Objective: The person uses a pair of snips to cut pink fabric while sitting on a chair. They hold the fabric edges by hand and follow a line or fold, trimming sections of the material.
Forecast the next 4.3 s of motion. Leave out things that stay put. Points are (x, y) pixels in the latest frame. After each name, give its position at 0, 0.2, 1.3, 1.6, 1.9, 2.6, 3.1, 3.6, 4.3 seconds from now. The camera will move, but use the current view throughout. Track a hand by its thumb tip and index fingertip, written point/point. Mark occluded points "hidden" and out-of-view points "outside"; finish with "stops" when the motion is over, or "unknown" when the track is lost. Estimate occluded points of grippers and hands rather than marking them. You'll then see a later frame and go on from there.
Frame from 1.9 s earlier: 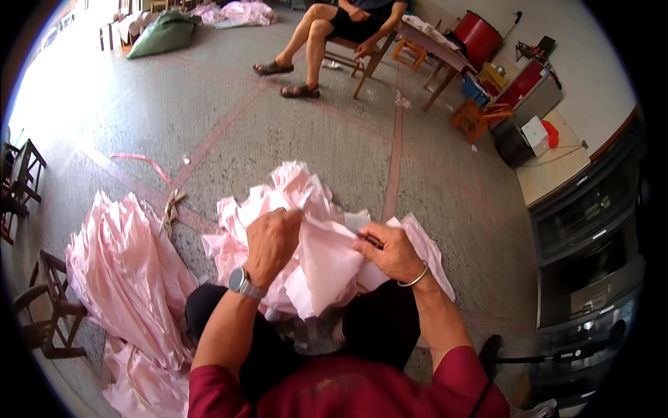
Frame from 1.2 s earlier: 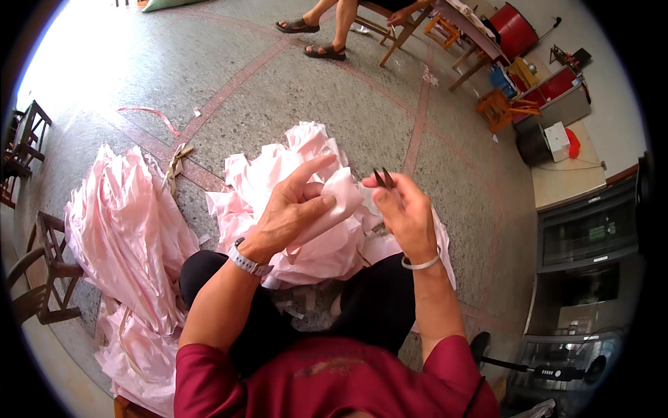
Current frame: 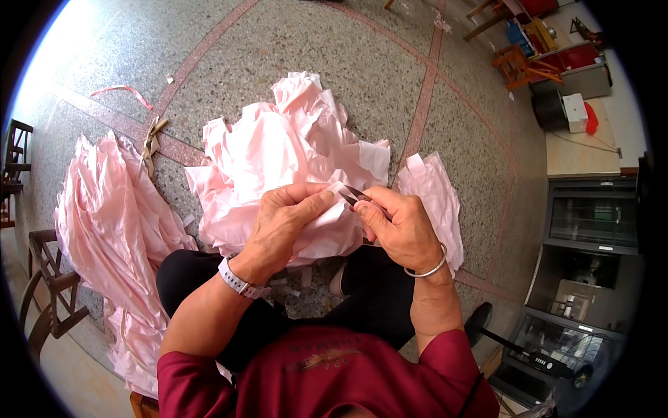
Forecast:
dark metal thread snips: (360, 200) (360, 200) (380, 180) (361, 206) (363, 206) (362, 194) (367, 202) (371, 192) (381, 181)
piece of pink fabric: (326, 224) (327, 226) (333, 231) (333, 230) (335, 231) (333, 228) (333, 229) (335, 229) (342, 231)
left hand: (327, 196)/(333, 194) (329, 198)/(335, 196) (336, 209)/(342, 212) (335, 203)/(341, 203) (333, 203)/(341, 203) (333, 201)/(342, 204) (329, 201)/(335, 205) (330, 202)/(338, 206) (342, 218)/(344, 220)
right hand: (360, 206)/(360, 211) (361, 207)/(362, 212) (373, 191)/(368, 203) (360, 213)/(368, 220) (362, 213)/(370, 219) (359, 201)/(358, 215) (362, 211)/(364, 217) (364, 204)/(367, 207) (374, 187)/(375, 194)

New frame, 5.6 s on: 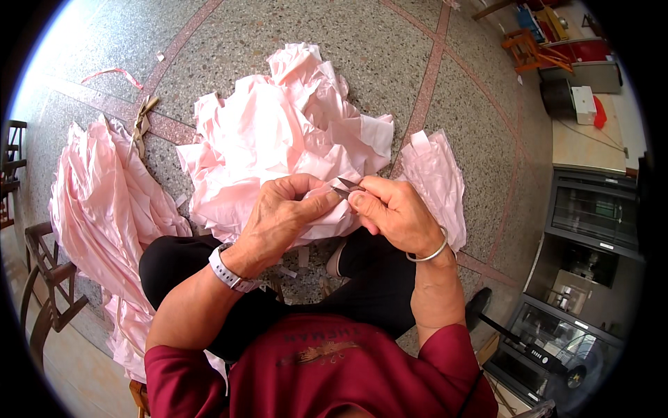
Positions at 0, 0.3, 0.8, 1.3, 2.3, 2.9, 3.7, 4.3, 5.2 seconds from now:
dark metal thread snips: (354, 191) (349, 194) (369, 175) (389, 156) (355, 173) (357, 164) (351, 191) (351, 190) (348, 205)
piece of pink fabric: (332, 217) (328, 221) (334, 200) (338, 205) (332, 217) (334, 213) (326, 214) (327, 212) (323, 221)
left hand: (333, 194)/(337, 199) (331, 199)/(336, 200) (324, 193)/(329, 198) (327, 191)/(330, 198) (333, 196)/(335, 203) (332, 196)/(337, 200) (328, 183)/(334, 185) (328, 186)/(335, 186) (325, 193)/(331, 198)
right hand: (352, 198)/(360, 212) (347, 198)/(353, 218) (348, 232)/(358, 240) (374, 169)/(374, 169) (342, 181)/(349, 178) (344, 180)/(344, 180) (353, 196)/(349, 202) (354, 194)/(350, 199) (345, 205)/(345, 223)

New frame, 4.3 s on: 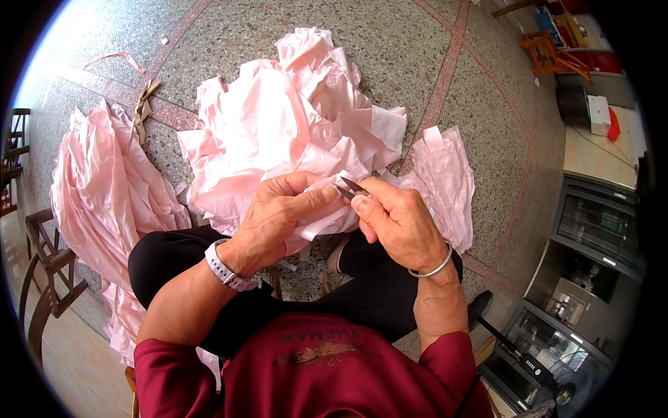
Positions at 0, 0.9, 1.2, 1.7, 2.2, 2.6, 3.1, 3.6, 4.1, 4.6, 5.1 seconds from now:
dark metal thread snips: (356, 192) (352, 211) (402, 155) (383, 153) (360, 175) (371, 180) (364, 163) (393, 154) (406, 151) (402, 153) (359, 189)
piece of pink fabric: (328, 216) (323, 224) (334, 210) (337, 211) (330, 218) (325, 201) (336, 209) (343, 202) (345, 203) (336, 203) (325, 211)
left hand: (331, 188)/(338, 187) (328, 194)/(333, 199) (328, 190)/(333, 198) (330, 192)/(335, 200) (332, 191)/(336, 204) (317, 172)/(324, 186) (332, 191)/(335, 199) (329, 195)/(328, 195) (328, 191)/(325, 197) (321, 179)/(329, 188) (320, 176)/(333, 184)
right hand: (359, 198)/(355, 202) (348, 211)/(347, 229) (394, 164)/(385, 173) (360, 167)/(364, 167) (343, 183)/(352, 177) (346, 206)/(347, 211) (342, 177)/(347, 173) (371, 162)/(373, 170) (383, 156)/(388, 167) (395, 163)/(384, 166) (359, 197)/(350, 194)

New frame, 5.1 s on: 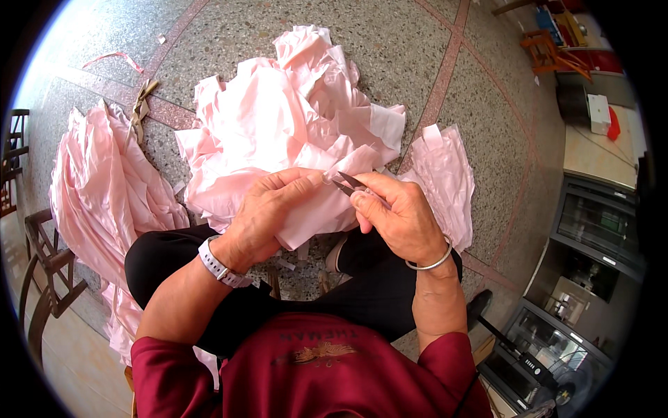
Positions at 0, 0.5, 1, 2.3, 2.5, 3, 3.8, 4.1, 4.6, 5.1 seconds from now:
dark metal thread snips: (356, 188) (358, 187) (353, 187) (378, 166) (377, 165) (396, 154) (356, 189) (351, 187) (365, 178) (364, 172)
left hand: (317, 175)/(330, 183) (315, 174)/(328, 182) (317, 176)/(330, 186) (324, 184)/(329, 197) (323, 182)/(329, 195) (326, 181)/(333, 190) (322, 178)/(334, 187) (322, 180)/(333, 188) (323, 182)/(331, 195) (324, 187)/(334, 198)
right hand: (357, 196)/(347, 193) (359, 195)/(349, 191) (353, 194)/(346, 192) (359, 177)/(367, 182) (359, 174)/(365, 181) (382, 164)/(378, 169) (356, 195)/(350, 202) (351, 194)/(346, 210) (348, 193)/(355, 179) (350, 190)/(355, 184)

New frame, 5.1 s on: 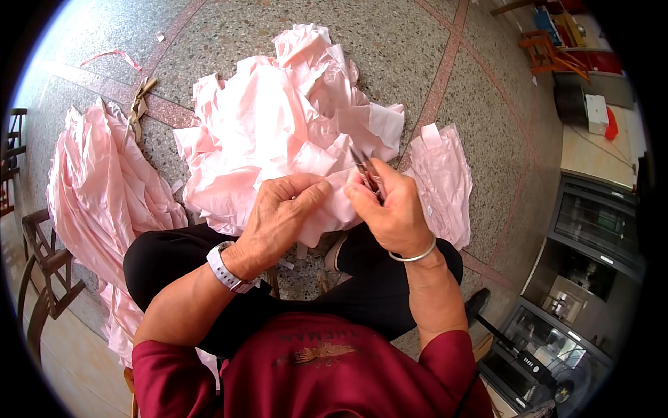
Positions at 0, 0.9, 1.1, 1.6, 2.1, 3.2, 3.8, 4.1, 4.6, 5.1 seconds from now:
dark metal thread snips: (365, 170) (386, 161) (392, 168) (339, 199) (370, 165) (353, 190) (352, 190) (351, 186) (351, 171) (427, 110)
piece of pink fabric: (332, 207) (336, 204) (333, 204) (313, 207) (333, 205) (321, 211) (319, 212) (319, 211) (323, 208) (331, 205)
left hand: (325, 185)/(335, 197) (327, 186)/(332, 195) (321, 183)/(331, 195) (315, 176)/(321, 184) (327, 181)/(332, 187) (322, 180)/(331, 187) (321, 184)/(330, 192) (319, 179)/(331, 189) (321, 173)/(335, 186) (324, 190)/(332, 203)
right hand: (351, 188)/(356, 182) (361, 170)/(364, 175) (364, 165)/(368, 167) (331, 203)/(336, 198) (353, 163)/(354, 173) (356, 196)/(352, 197) (354, 195)/(351, 197) (352, 193)/(350, 193) (350, 179)/(352, 193) (418, 121)/(410, 140)

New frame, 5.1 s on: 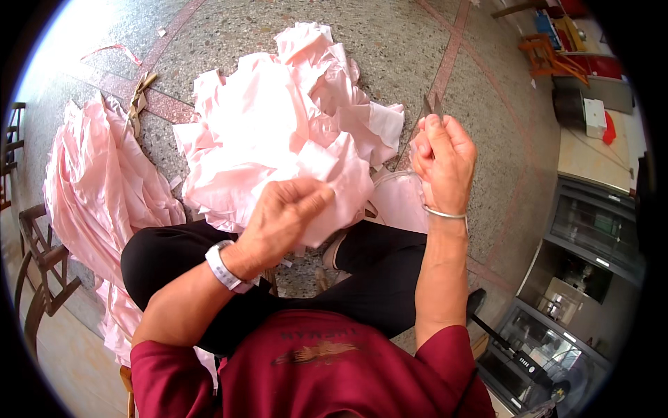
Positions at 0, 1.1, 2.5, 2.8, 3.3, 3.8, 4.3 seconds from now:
dark metal thread snips: (433, 112) (363, 182) (431, 141) (381, 162) hidden hidden hidden
piece of pink fabric: (337, 202) (328, 207) (337, 204) (334, 206) (317, 223) (322, 215) (322, 218)
left hand: (331, 187)/(337, 200) (326, 177)/(341, 181) (327, 182)/(339, 192) (326, 179)/(339, 190) (328, 181)/(342, 191) (326, 179)/(339, 191) (334, 186)/(343, 194)
right hand: (425, 122)/(417, 141) (366, 189)/(370, 202) (406, 140)/(412, 146) (357, 175)/(365, 172) (356, 176)/(365, 169) (410, 143)/(409, 150) (385, 146)/(386, 153)

